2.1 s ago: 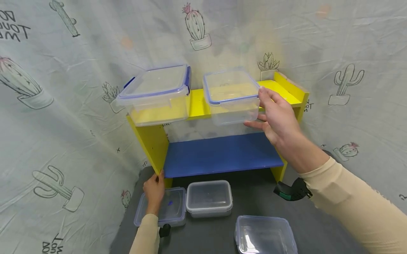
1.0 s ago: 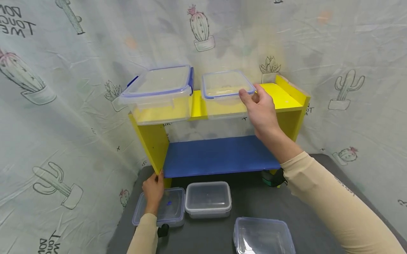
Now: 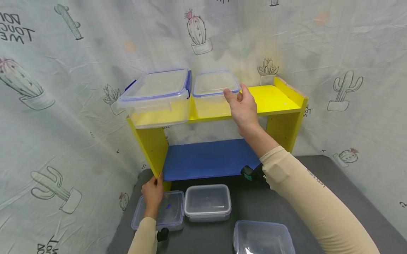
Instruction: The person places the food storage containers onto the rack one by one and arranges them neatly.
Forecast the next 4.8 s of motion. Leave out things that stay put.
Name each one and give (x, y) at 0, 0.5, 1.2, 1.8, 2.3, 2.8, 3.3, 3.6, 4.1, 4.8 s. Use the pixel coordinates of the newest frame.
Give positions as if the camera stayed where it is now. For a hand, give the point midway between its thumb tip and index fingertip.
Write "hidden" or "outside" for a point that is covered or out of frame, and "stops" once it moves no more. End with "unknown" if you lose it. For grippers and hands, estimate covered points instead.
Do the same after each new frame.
right hand: (230, 84) (241, 86) (257, 116) (271, 142) (272, 156) (268, 170) (269, 180) (267, 190) (263, 206) (267, 232)

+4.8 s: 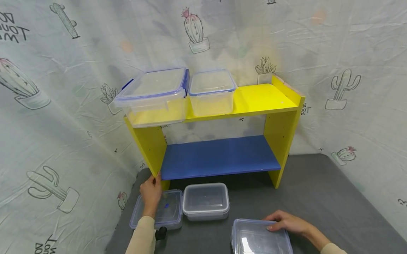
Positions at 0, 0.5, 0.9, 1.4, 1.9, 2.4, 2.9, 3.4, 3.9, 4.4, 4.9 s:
clear rectangular container with blue-rimmed lid: (261, 239) (262, 238) (259, 236) (258, 234) (259, 230) (260, 215) (260, 206) (257, 200) (255, 190) (261, 176) (267, 163)
right hand: (265, 230) (265, 219) (271, 216) (273, 221) (276, 218) (280, 208) (282, 202) (279, 196) (279, 188) (286, 178) (294, 167)

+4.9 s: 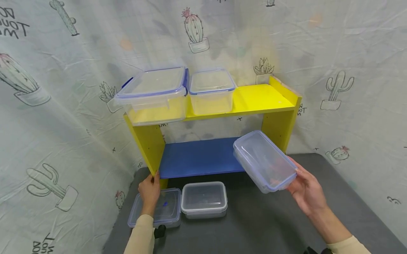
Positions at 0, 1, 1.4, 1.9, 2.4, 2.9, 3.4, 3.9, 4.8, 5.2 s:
clear rectangular container with blue-rimmed lid: (265, 162) (278, 139) (284, 118) (274, 108) (267, 100) (263, 96) (263, 96) (260, 93) (255, 89) (256, 88)
right hand: (291, 165) (310, 143) (316, 126) (302, 110) (294, 96) (286, 94) (277, 91) (269, 90) (264, 84) (277, 83)

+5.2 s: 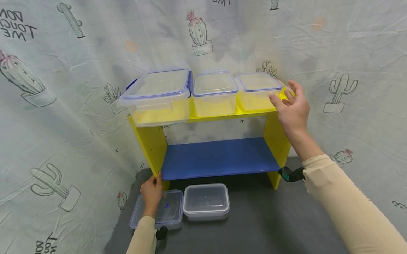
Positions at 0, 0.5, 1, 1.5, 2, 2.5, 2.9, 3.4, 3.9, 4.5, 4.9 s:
clear container with white-rimmed lid: (206, 202) (206, 202) (206, 202) (206, 202) (206, 202) (206, 202) (206, 202) (206, 202) (208, 203) (209, 207) (211, 210)
right hand: (280, 85) (296, 94) (286, 109) (266, 128) (242, 151) (222, 180) (219, 183) (220, 189) (222, 194) (226, 198) (225, 197)

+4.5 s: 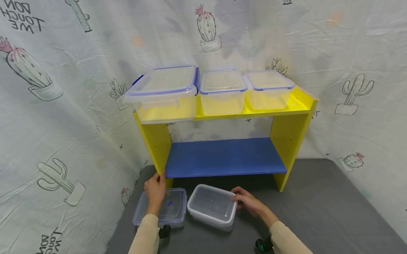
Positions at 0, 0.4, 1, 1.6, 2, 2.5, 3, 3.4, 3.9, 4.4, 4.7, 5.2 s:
clear container with white-rimmed lid: (212, 207) (214, 210) (215, 212) (215, 212) (215, 210) (217, 203) (217, 197) (219, 190) (227, 176) (241, 162) (246, 158) (253, 152)
right hand: (230, 198) (229, 197) (229, 202) (230, 202) (230, 200) (233, 195) (234, 187) (237, 181) (247, 172) (261, 163) (265, 159) (271, 155)

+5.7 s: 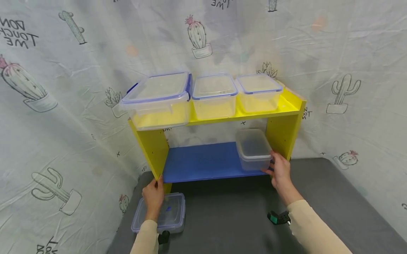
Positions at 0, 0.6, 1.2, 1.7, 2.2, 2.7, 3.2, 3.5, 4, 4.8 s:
shallow clear container with blue mark on lid: (160, 213) (160, 213) (160, 213) (160, 213) (160, 213) (160, 213) (160, 213) (160, 213) (160, 212) (174, 221)
left hand: (158, 183) (157, 183) (158, 182) (158, 182) (158, 182) (158, 183) (160, 180) (154, 180) (145, 196) (156, 217)
right hand: (270, 152) (271, 149) (271, 157) (276, 165) (286, 163) (280, 166) stops

